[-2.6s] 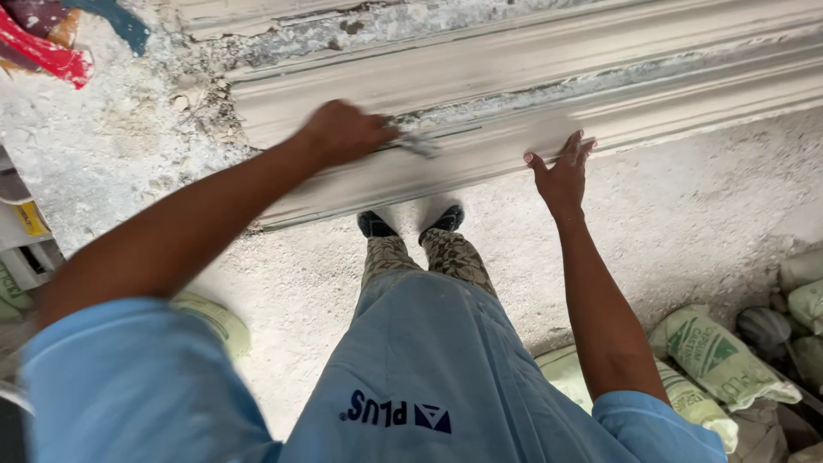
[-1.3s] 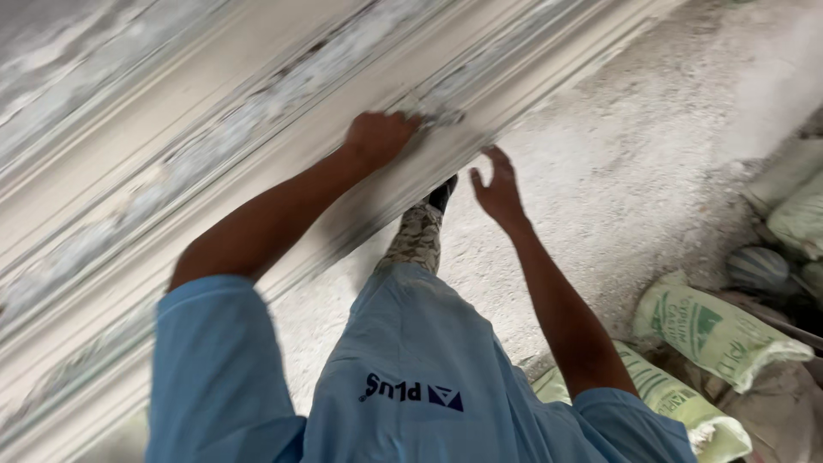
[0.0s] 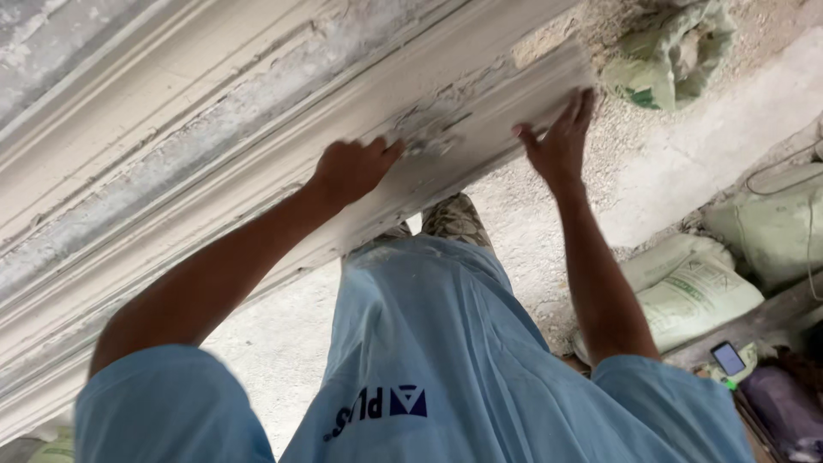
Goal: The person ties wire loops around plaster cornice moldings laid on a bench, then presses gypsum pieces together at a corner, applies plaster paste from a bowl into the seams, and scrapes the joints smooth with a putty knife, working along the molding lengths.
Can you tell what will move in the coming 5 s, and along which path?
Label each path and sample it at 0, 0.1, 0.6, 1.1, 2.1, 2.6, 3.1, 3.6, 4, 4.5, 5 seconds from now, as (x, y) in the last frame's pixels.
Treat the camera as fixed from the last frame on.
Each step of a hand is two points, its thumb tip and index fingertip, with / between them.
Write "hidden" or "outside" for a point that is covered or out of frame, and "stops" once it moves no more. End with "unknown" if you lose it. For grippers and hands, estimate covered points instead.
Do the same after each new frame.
metal putty knife with patterned handle: (418, 145) (430, 140) (559, 59) (383, 159) (244, 318) (139, 342) (40, 361) (32, 355) (13, 370) outside (68, 397)
left hand: (384, 158)/(405, 135) (408, 149)/(428, 125) (529, 75)/(541, 64) (395, 163)/(379, 137) (257, 315)/(244, 321) (147, 337)/(132, 347) (56, 351)/(32, 365) (63, 344)/(44, 352) (51, 354)/(24, 365) outside (85, 409)/(72, 404)
right hand: (512, 134)/(580, 96) (508, 132)/(577, 94) (502, 137)/(563, 95) (521, 93)/(553, 49) (201, 242)/(199, 239) (88, 306)/(80, 309) (53, 327)/(19, 330) (80, 315)/(46, 318) (82, 316)/(52, 316) (84, 325)/(55, 327) (101, 326)/(72, 327)

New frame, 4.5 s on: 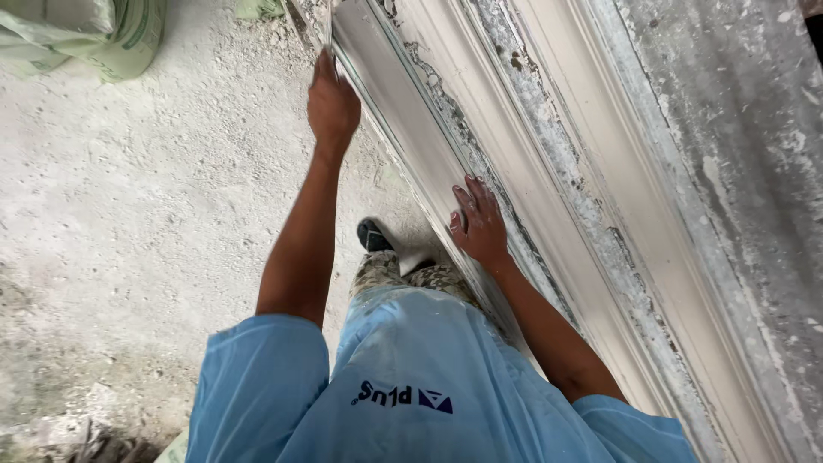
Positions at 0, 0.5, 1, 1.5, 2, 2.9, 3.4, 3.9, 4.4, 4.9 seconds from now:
metal putty knife with patterned handle: (328, 39) (352, 164) (360, 135) (379, 169) (468, 311) (547, 406) outside (516, 402) (503, 394) (523, 422)
left hand: (342, 65)/(323, 27) (336, 184)/(338, 163) (337, 142)/(358, 150) (356, 164)/(376, 173) (459, 308)/(467, 302) (542, 417)/(548, 412) outside (498, 400)/(506, 401) (487, 399)/(496, 401) (506, 425)/(517, 426)
right hand: (451, 207)/(453, 180) (442, 216)/(445, 188) (476, 277)/(499, 264) (470, 331)/(504, 335) (458, 332)/(485, 337) (472, 401)/(482, 395) (504, 457)/(510, 450) outside outside outside

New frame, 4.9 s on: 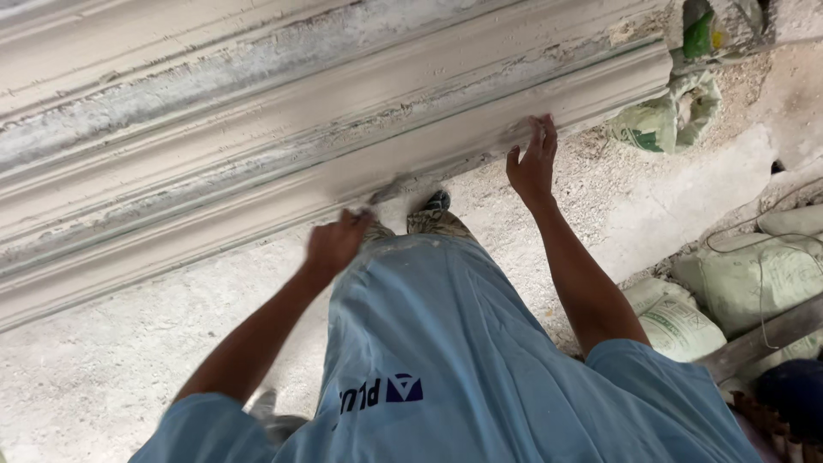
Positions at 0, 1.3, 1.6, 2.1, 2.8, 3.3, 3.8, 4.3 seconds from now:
metal putty knife with patterned handle: (373, 203) (424, 187) (449, 167) (411, 162) (432, 160) (474, 150) (539, 126) (573, 108)
left hand: (365, 226)/(375, 211) (403, 215)/(411, 200) (422, 195)/(426, 180) (412, 188)/(418, 175) (434, 181)/(439, 169) (468, 171)/(468, 164) (530, 151)/(519, 147) (565, 122)/(549, 131)
right hand: (518, 142)/(532, 106) (533, 148)/(542, 110) (521, 144)/(530, 106) (565, 108)/(592, 71) (566, 108)/(622, 66) (565, 111)/(615, 72) (573, 111)/(613, 73) (603, 120)/(624, 72)

